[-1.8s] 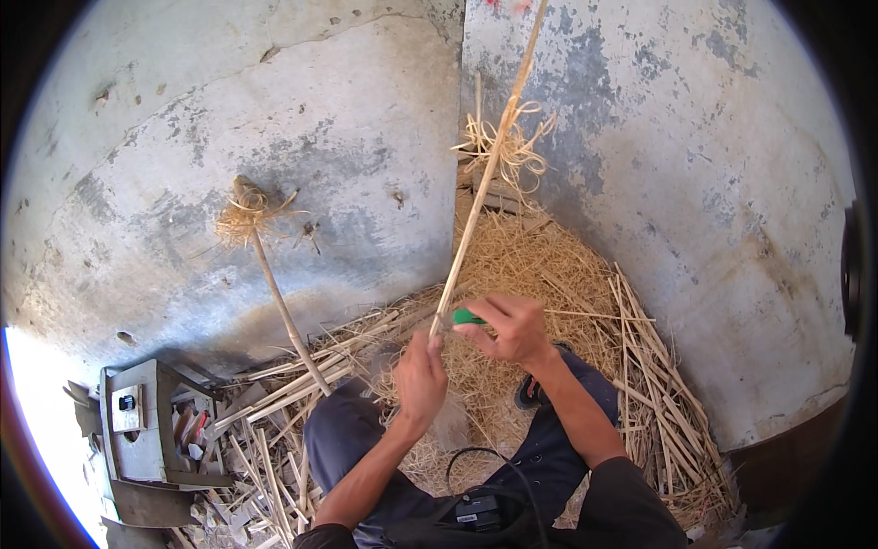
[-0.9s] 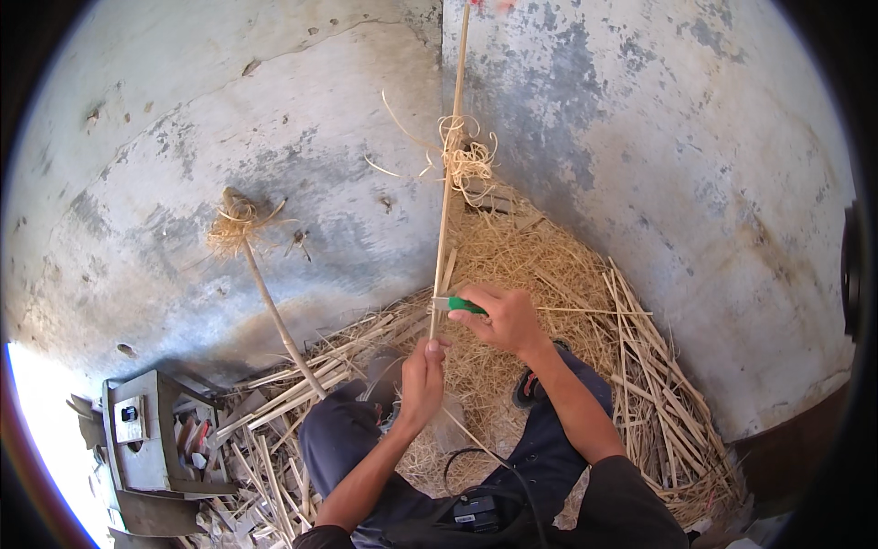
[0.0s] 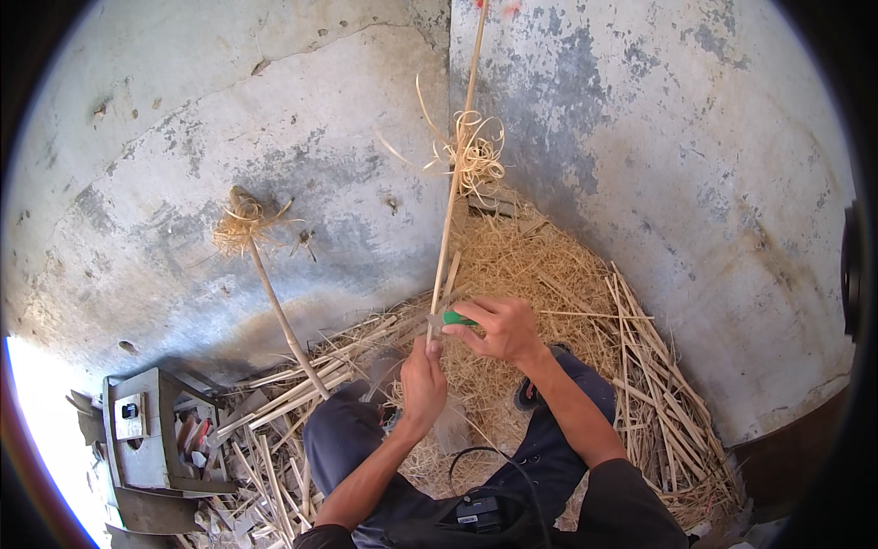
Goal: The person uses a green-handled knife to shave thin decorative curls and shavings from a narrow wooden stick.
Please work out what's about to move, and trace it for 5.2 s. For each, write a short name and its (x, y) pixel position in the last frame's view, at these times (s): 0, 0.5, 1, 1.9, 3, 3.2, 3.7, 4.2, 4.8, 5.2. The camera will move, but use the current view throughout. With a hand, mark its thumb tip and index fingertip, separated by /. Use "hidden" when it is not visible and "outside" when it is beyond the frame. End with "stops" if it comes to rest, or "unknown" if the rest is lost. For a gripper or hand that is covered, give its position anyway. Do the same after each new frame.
flat wooden stick with curled shavings: (457, 173) (467, 171) (531, 240) (479, 179) (480, 178) (491, 178) (546, 191) (545, 193) (552, 205) (535, 204)
green-handled utility knife: (457, 318) (463, 307) (556, 245) (496, 280) (503, 272) (518, 278) (531, 274) (532, 274) (538, 273) (531, 272)
left hand: (432, 342)/(435, 348) (433, 342)/(437, 349) (461, 369)/(458, 375) (450, 343)/(470, 353) (455, 347)/(469, 347) (456, 351)/(469, 353) (465, 364)/(480, 364) (463, 364)/(478, 363) (468, 365)/(482, 368) (456, 352)/(466, 343)
right hand: (447, 330)/(457, 312) (450, 319)/(463, 300) (529, 232)/(535, 231) (477, 285)/(474, 272) (487, 280)/(481, 253) (505, 265)/(492, 237) (518, 258)/(496, 250) (520, 253)/(503, 249) (531, 250)/(518, 251) (520, 253)/(515, 248)

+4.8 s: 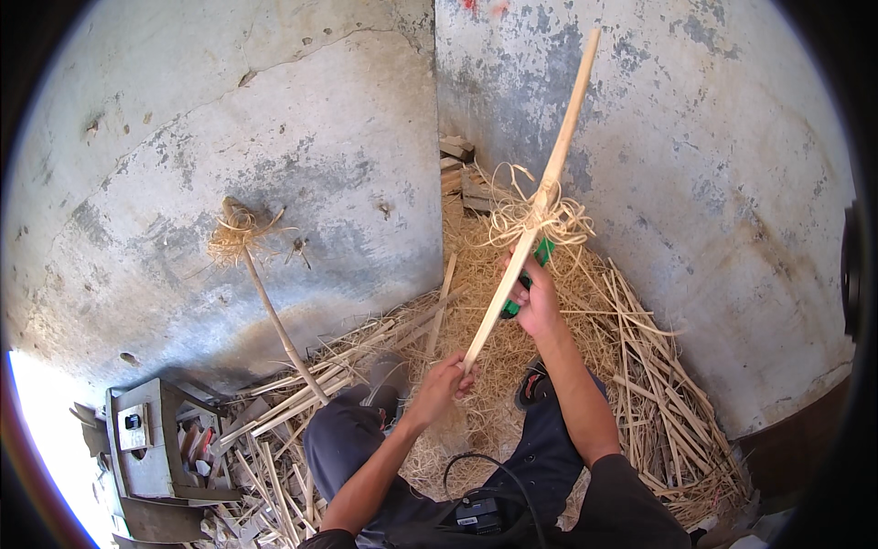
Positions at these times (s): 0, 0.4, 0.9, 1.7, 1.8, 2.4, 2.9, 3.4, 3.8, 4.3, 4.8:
flat wooden stick with curled shavings: (542, 203) (526, 203) (513, 194) (534, 207) (538, 214) (556, 216) (537, 219) (514, 208) (507, 200) (507, 202) (492, 189)
green-handled utility knife: (531, 273) (524, 272) (525, 268) (526, 263) (548, 252) (575, 245) (545, 256) (524, 276) (503, 283) (517, 279) (497, 274)
left hand: (464, 367)/(478, 369) (451, 354)/(461, 345) (444, 350)/(444, 326) (441, 351)/(445, 328) (441, 353)/(445, 330) (459, 355)/(460, 335) (456, 355)/(455, 336) (455, 352)/(448, 329) (440, 344)/(436, 324) (468, 373)/(467, 362) (463, 361)/(460, 368)
right hand: (522, 250)/(509, 251) (511, 253)/(507, 248) (513, 265)/(515, 267) (512, 265)/(525, 253) (528, 253)/(541, 245) (558, 235)/(570, 233) (522, 246)/(531, 238) (504, 261)/(499, 254) (475, 279)/(474, 273) (486, 267)/(491, 263) (490, 282)/(486, 283)

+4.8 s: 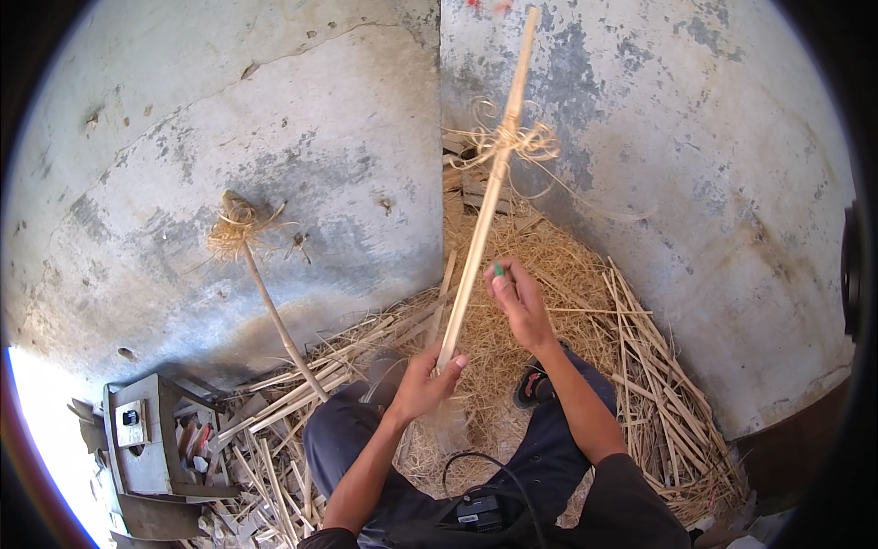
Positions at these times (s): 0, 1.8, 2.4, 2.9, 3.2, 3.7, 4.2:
flat wooden stick with curled shavings: (494, 187) (464, 180) (482, 191) (518, 230) (532, 241) (456, 197) (467, 231)
green-handled utility knife: (498, 272) (464, 311) (486, 278) (548, 230) (569, 232) (506, 270) (489, 337)
left hand: (463, 358)/(460, 366) (458, 356)/(433, 371) (464, 363)/(437, 376) (477, 382)/(449, 390) (482, 391)/(460, 395) (437, 370)/(434, 381) (439, 412)/(436, 416)
right hand: (492, 279)/(488, 280) (453, 321)/(462, 302) (472, 285)/(482, 271) (531, 226)/(538, 220) (550, 223)/(557, 216) (490, 270)/(490, 259) (451, 344)/(447, 325)

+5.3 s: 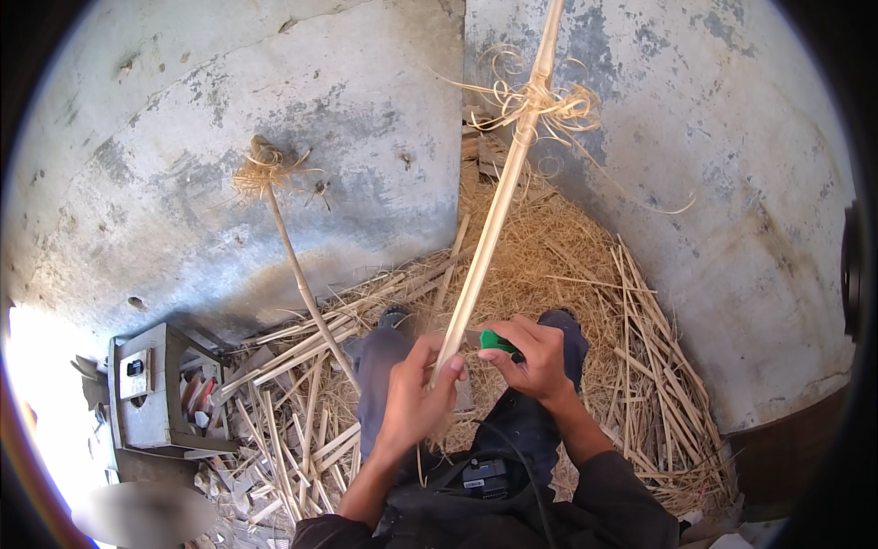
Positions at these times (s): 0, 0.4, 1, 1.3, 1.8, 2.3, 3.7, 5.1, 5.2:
flat wooden stick with curled shavings: (510, 176) (525, 178) (541, 195) (538, 228) (510, 228) (507, 187) (512, 222) (531, 220) (540, 216)
green-handled utility knife: (494, 342) (495, 339) (511, 328) (544, 285) (543, 277) (476, 350) (512, 305) (514, 296) (513, 296)
left hand: (459, 359)/(458, 346) (454, 365)/(453, 356) (451, 375)/(449, 372) (444, 402)/(442, 393) (432, 400)/(432, 394) (439, 375)/(435, 367) (441, 391)/(440, 390) (449, 400)/(442, 381) (453, 394)/(439, 361)
right hand: (478, 353)/(487, 327) (477, 351)/(487, 324) (491, 337)/(502, 314) (529, 286)/(539, 269) (528, 274)/(535, 265) (459, 361)/(474, 338) (496, 310)/(506, 295) (483, 296)/(475, 286) (482, 295)/(477, 284)

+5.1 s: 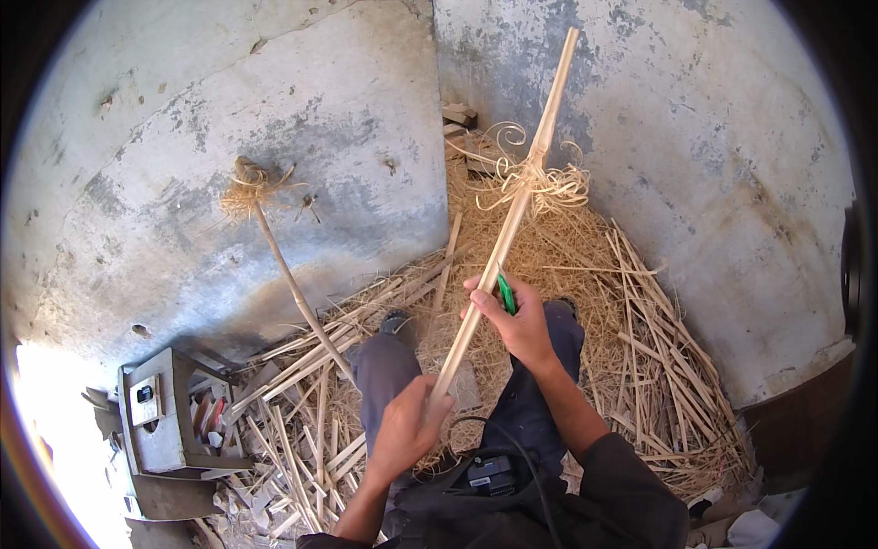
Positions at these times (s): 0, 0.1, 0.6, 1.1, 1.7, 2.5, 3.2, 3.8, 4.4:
flat wooden stick with curled shavings: (516, 214) (524, 210) (524, 189) (522, 182) (518, 183) (539, 195) (529, 190) (525, 196) (517, 214)
green-handled utility knife: (505, 292) (505, 292) (505, 290) (495, 316) (490, 334) (531, 306) (488, 345) (489, 339) (555, 278)
left hand: (450, 400)/(441, 382) (453, 394)/(436, 362) (457, 364)/(476, 361) (451, 358)/(463, 347) (451, 362)/(452, 356) (456, 366)/(453, 362) (456, 368)/(455, 360) (454, 371)/(451, 363) (444, 388)/(444, 390)
right hand: (474, 295)/(466, 286) (472, 293)/(468, 283) (474, 296)/(462, 278) (478, 325)/(483, 305) (474, 348)/(482, 320) (516, 309)/(519, 297) (469, 359)/(482, 333) (471, 351)/(484, 328) (538, 273)/(541, 270)

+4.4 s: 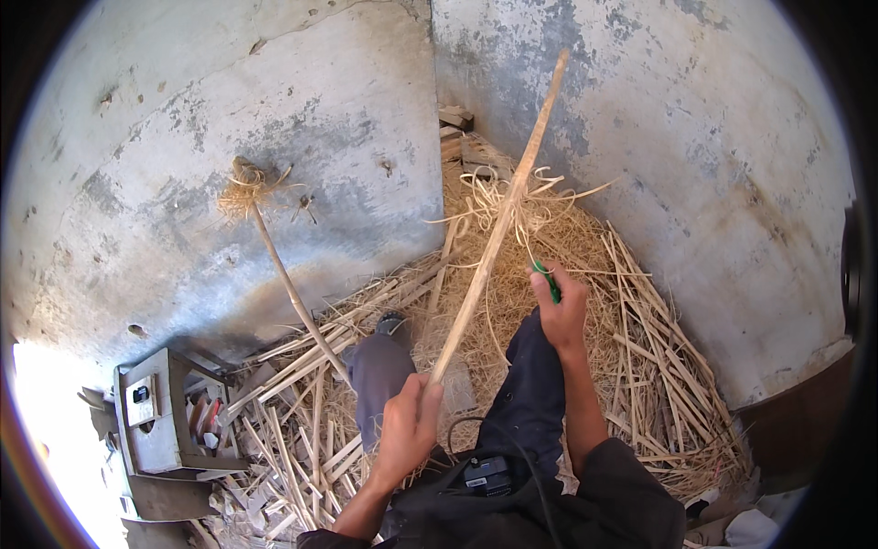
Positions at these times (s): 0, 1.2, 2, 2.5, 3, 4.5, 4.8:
flat wooden stick with curled shavings: (508, 215) (520, 216) (506, 248) (510, 253) (506, 232) (507, 253) (498, 235)
green-handled utility knife: (546, 279) (494, 329) (527, 271) (536, 275) (493, 320) (530, 274) (493, 315)
right hand: (529, 274)/(532, 271) (476, 337)/(492, 319) (505, 271)/(516, 268) (536, 250)/(516, 273) (480, 326)/(484, 313) (513, 269)/(521, 266) (481, 318)/(490, 304)

